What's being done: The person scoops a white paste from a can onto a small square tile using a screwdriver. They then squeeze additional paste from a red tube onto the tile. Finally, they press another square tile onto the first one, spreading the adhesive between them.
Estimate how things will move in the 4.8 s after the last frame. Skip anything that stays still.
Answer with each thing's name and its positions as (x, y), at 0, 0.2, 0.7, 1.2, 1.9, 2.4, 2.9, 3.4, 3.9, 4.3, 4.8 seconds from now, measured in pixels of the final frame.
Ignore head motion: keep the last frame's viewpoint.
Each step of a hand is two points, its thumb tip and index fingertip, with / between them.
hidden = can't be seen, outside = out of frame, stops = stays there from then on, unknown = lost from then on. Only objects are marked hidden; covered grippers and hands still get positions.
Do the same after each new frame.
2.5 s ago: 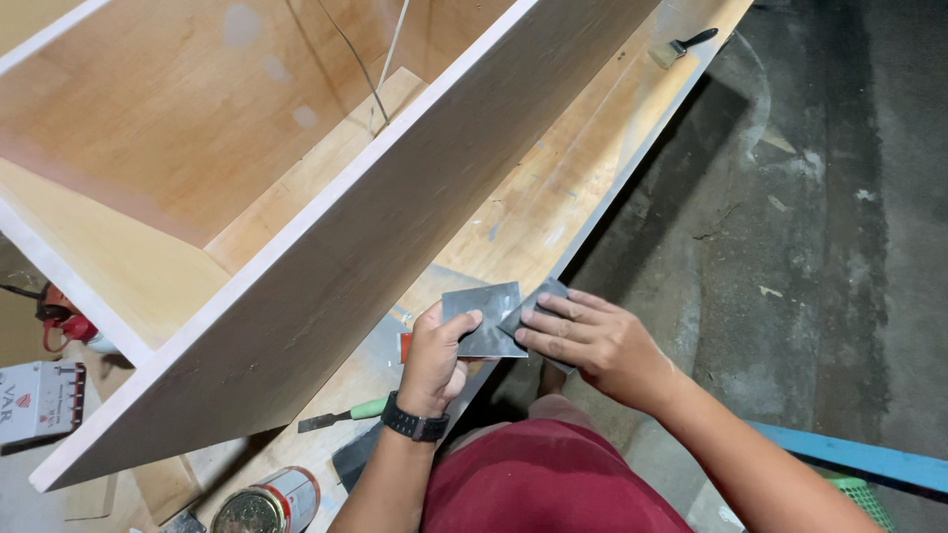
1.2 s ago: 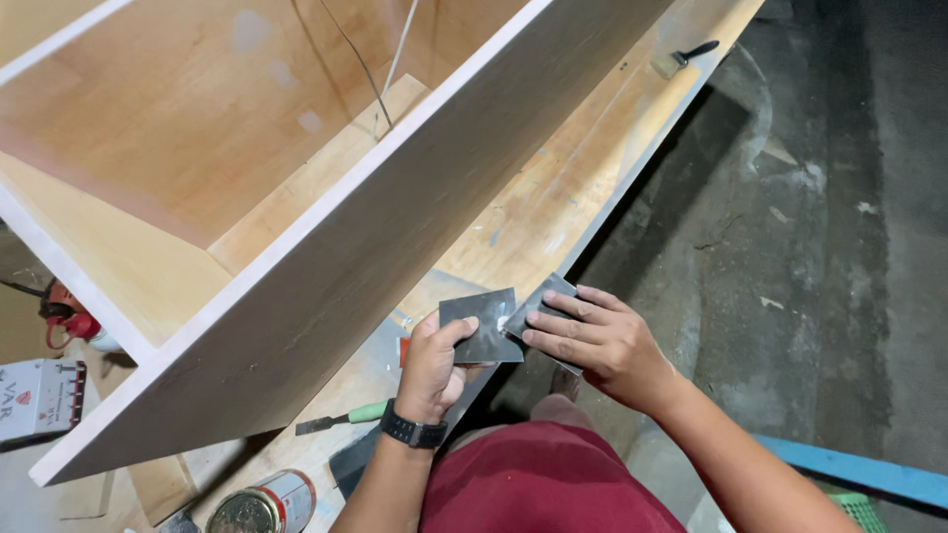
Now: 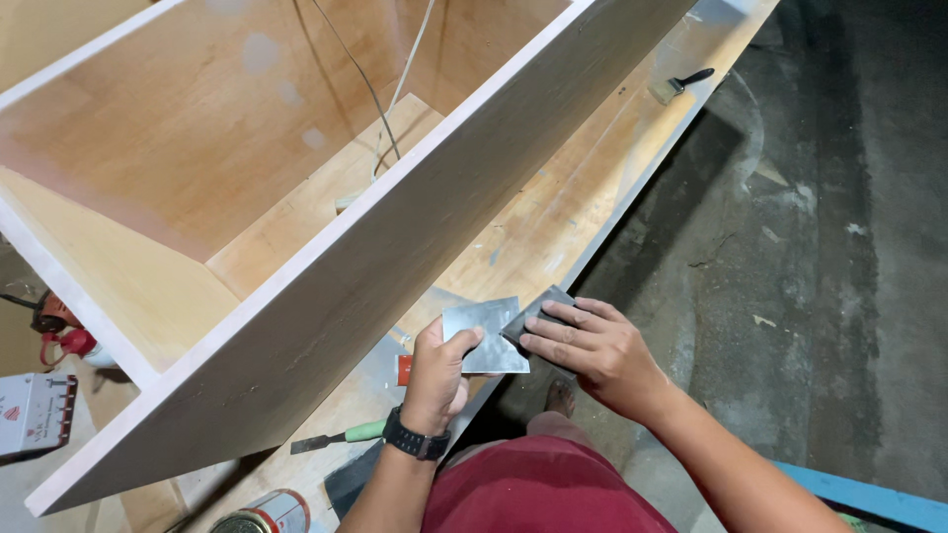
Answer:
square metal plate: (484, 336) (484, 335) (475, 332) (481, 330) (482, 335) (484, 346) (459, 317) (484, 327) (497, 336) (495, 344) (490, 351)
square metal plate: (547, 329) (545, 326) (538, 329) (558, 321) (542, 316) (531, 328) (553, 328) (532, 339) (552, 325) (576, 320) (574, 334)
left hand: (477, 327)/(474, 318) (481, 329)/(476, 317) (473, 321)/(472, 314) (480, 325)/(480, 311) (478, 329)/(486, 319) (481, 339)/(489, 328) (455, 308)/(459, 298) (480, 328)/(480, 312) (490, 330)/(488, 322) (492, 336)/(492, 315) (486, 346)/(490, 319)
right hand: (566, 342)/(523, 342) (564, 338)/(523, 338) (551, 350)/(514, 346) (570, 331)/(539, 316) (541, 314)/(541, 303) (532, 326)/(532, 317) (545, 337)/(528, 324) (552, 371)/(519, 353) (553, 373)/(533, 335) (572, 321)/(551, 296) (575, 328)/(572, 300)

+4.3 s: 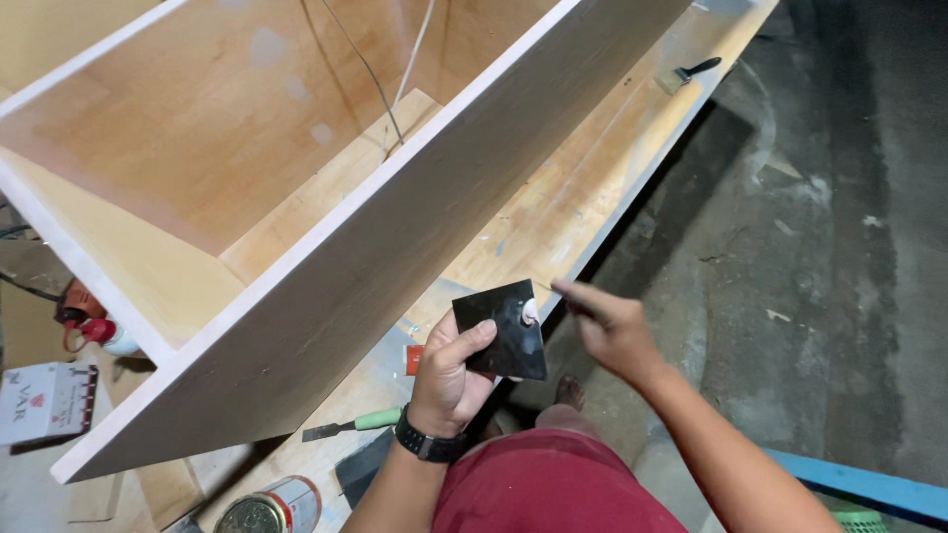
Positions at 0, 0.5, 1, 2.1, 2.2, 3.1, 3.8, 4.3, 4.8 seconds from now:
square metal plate: (499, 330) (495, 338) (496, 331) (496, 333) (495, 328) (494, 309) (489, 327) (491, 320) (493, 328)
square metal plate: (581, 308) (579, 322) (594, 295) (566, 310) (563, 318) (548, 301) (575, 301) (579, 288) (571, 297)
left hand: (496, 322)/(496, 302) (491, 333)/(495, 307) (489, 324)/(489, 318) (493, 324)/(497, 317) (490, 322)/(493, 314) (488, 301)/(483, 296) (486, 317)/(487, 301) (482, 314)/(486, 309) (487, 320)/(492, 316)
right hand: (576, 309)/(555, 284) (579, 315)/(577, 288) (596, 289)/(593, 273) (570, 305)/(568, 295) (564, 316)/(562, 301) (557, 370)/(534, 312) (576, 293)/(573, 280) (585, 282)/(582, 270) (578, 290)/(571, 279)

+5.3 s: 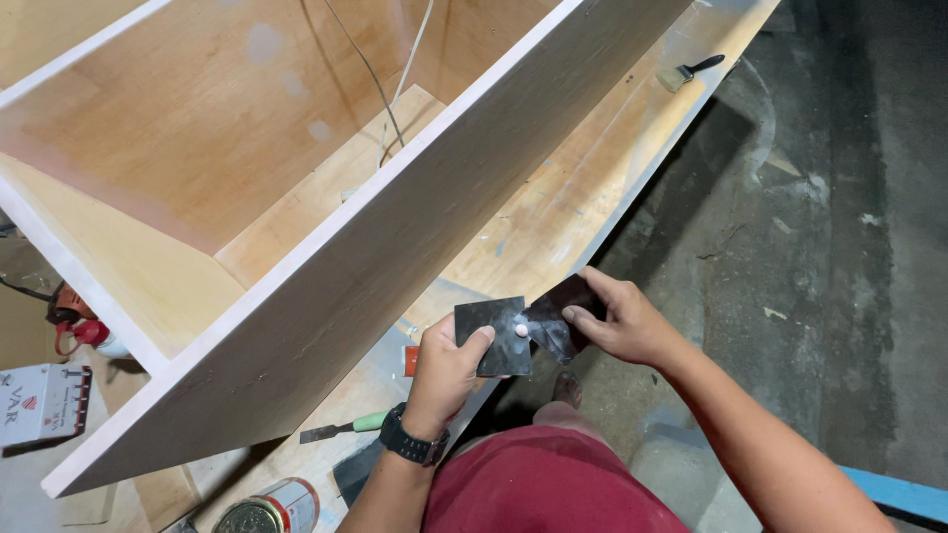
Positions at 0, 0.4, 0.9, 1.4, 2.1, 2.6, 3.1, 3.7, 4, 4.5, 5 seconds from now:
square metal plate: (493, 338) (492, 329) (486, 322) (490, 327) (489, 333) (486, 332) (482, 338) (476, 341) (471, 337) (481, 337) (478, 333)
square metal plate: (564, 317) (561, 321) (546, 315) (554, 313) (550, 316) (553, 323) (544, 323) (533, 321) (539, 324) (542, 321) (549, 323)
left hand: (482, 323)/(485, 324) (489, 317)/(492, 317) (480, 312)/(480, 305) (489, 320)/(486, 311) (486, 323)/(486, 316) (482, 321)/(483, 316) (480, 328)/(478, 321) stops
right hand: (571, 309)/(562, 297) (566, 313)/(557, 302) (569, 324)/(525, 325) (573, 325)/(532, 325) (580, 325)/(532, 328) (576, 335)/(529, 337) (569, 335)/(521, 341) (560, 335)/(513, 342) (565, 334)/(516, 342) (573, 333)/(520, 337) (578, 338)/(525, 341)

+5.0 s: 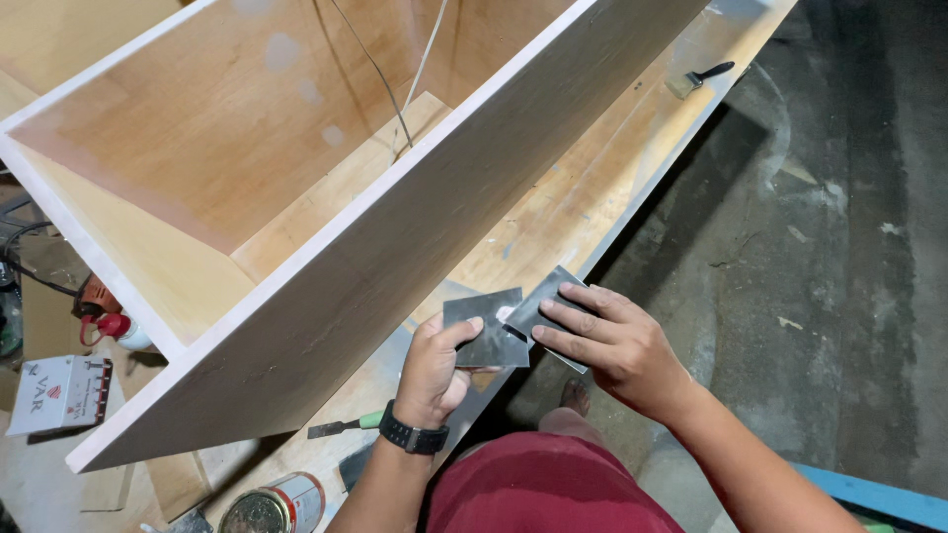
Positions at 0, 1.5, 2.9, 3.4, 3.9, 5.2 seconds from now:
square metal plate: (554, 317) (555, 326) (547, 315) (561, 309) (564, 303) (539, 334)
left hand: (482, 320)/(482, 314) (487, 325)/(487, 315) (482, 320)/(481, 316) (482, 318)/(487, 312) (488, 327)/(497, 327) (483, 306)/(490, 298)
right hand: (583, 332)/(531, 334) (580, 342)/(532, 342) (574, 331)/(527, 332) (588, 313)/(547, 302) (574, 296)/(571, 292) (555, 395)/(532, 356)

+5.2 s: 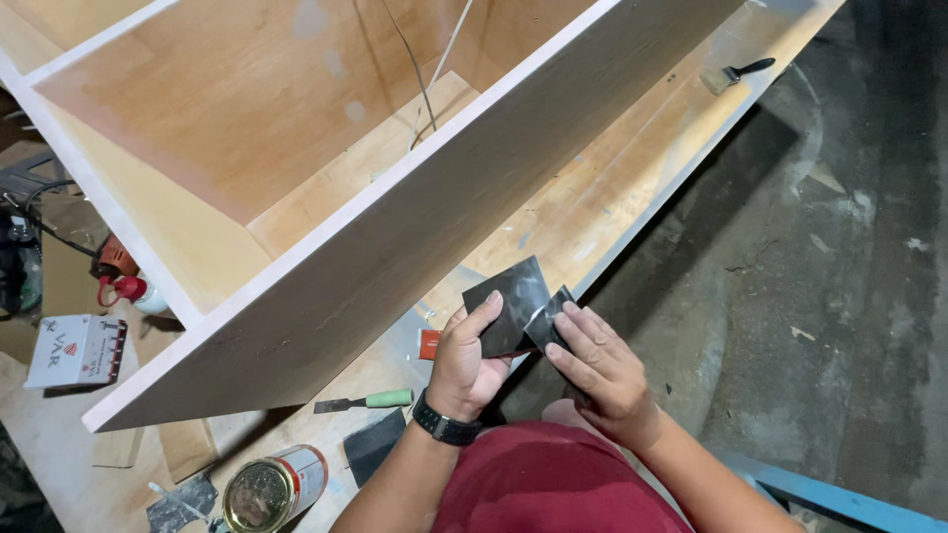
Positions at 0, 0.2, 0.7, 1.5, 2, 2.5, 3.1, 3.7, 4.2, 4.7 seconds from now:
square metal plate: (508, 306) (517, 314) (516, 331) (511, 330) (518, 330) (529, 334) (526, 316) (570, 255) (678, 171) (737, 89)
square metal plate: (558, 329) (565, 317) (572, 290) (626, 292) (622, 293) (615, 292) (599, 325) (638, 249) (786, 153) (833, 78)
left hand: (501, 295)/(508, 288) (509, 297)/(516, 294) (511, 311)/(516, 299) (507, 312)/(513, 311) (515, 313)/(523, 316) (529, 312)/(535, 321) (528, 297)/(531, 301) (564, 242)/(567, 235) (675, 151)/(685, 151) (739, 73)/(741, 86)
right hand: (570, 391)/(549, 350) (576, 376)/(545, 330) (593, 368)/(559, 291) (633, 276)/(635, 261) (628, 279)/(629, 264) (619, 280)/(617, 267) (589, 317)/(584, 301) (642, 296)/(626, 261) (805, 136)/(790, 127) (850, 74)/(855, 60)

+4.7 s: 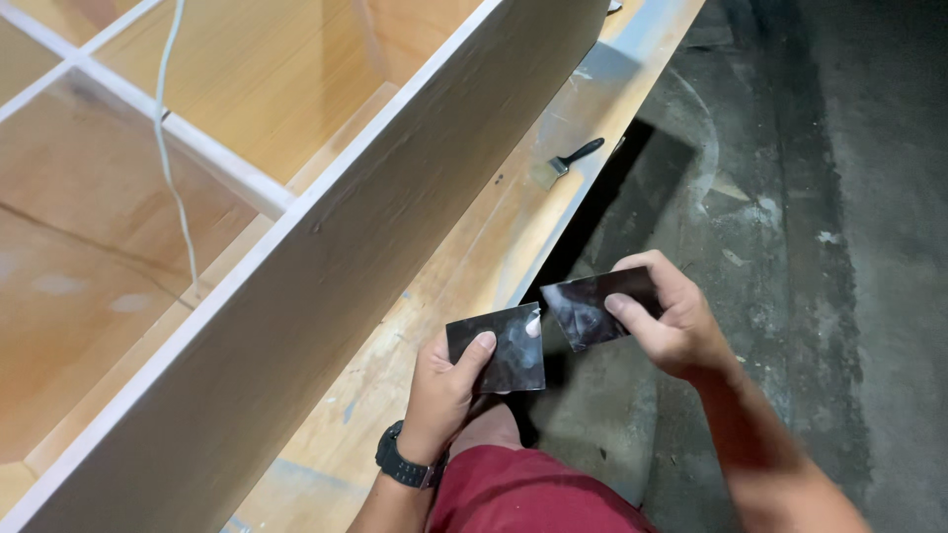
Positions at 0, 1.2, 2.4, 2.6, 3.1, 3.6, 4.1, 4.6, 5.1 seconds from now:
square metal plate: (496, 349) (487, 274) (539, 249) (548, 246) (555, 245) (541, 250) (527, 249) (524, 244) (516, 236)
square metal plate: (598, 306) (540, 256) (606, 149) (604, 160) (597, 174) (591, 198) (588, 185) (581, 171) (571, 167)
left hand: (490, 335)/(502, 338) (479, 260)/(486, 262) (525, 235)/(523, 236) (533, 229)/(532, 233) (543, 229)/(549, 236) (523, 237)/(527, 244) (515, 236)/(516, 243) (510, 233)/(511, 238) (497, 225)/(497, 228)
right hand: (613, 301)/(614, 285) (533, 244)/(526, 239) (614, 131)/(599, 109) (610, 151)/(593, 141) (602, 165)/(588, 157) (589, 189)/(578, 183) (610, 184)/(579, 208) (604, 171)/(573, 198) (595, 170)/(565, 196)

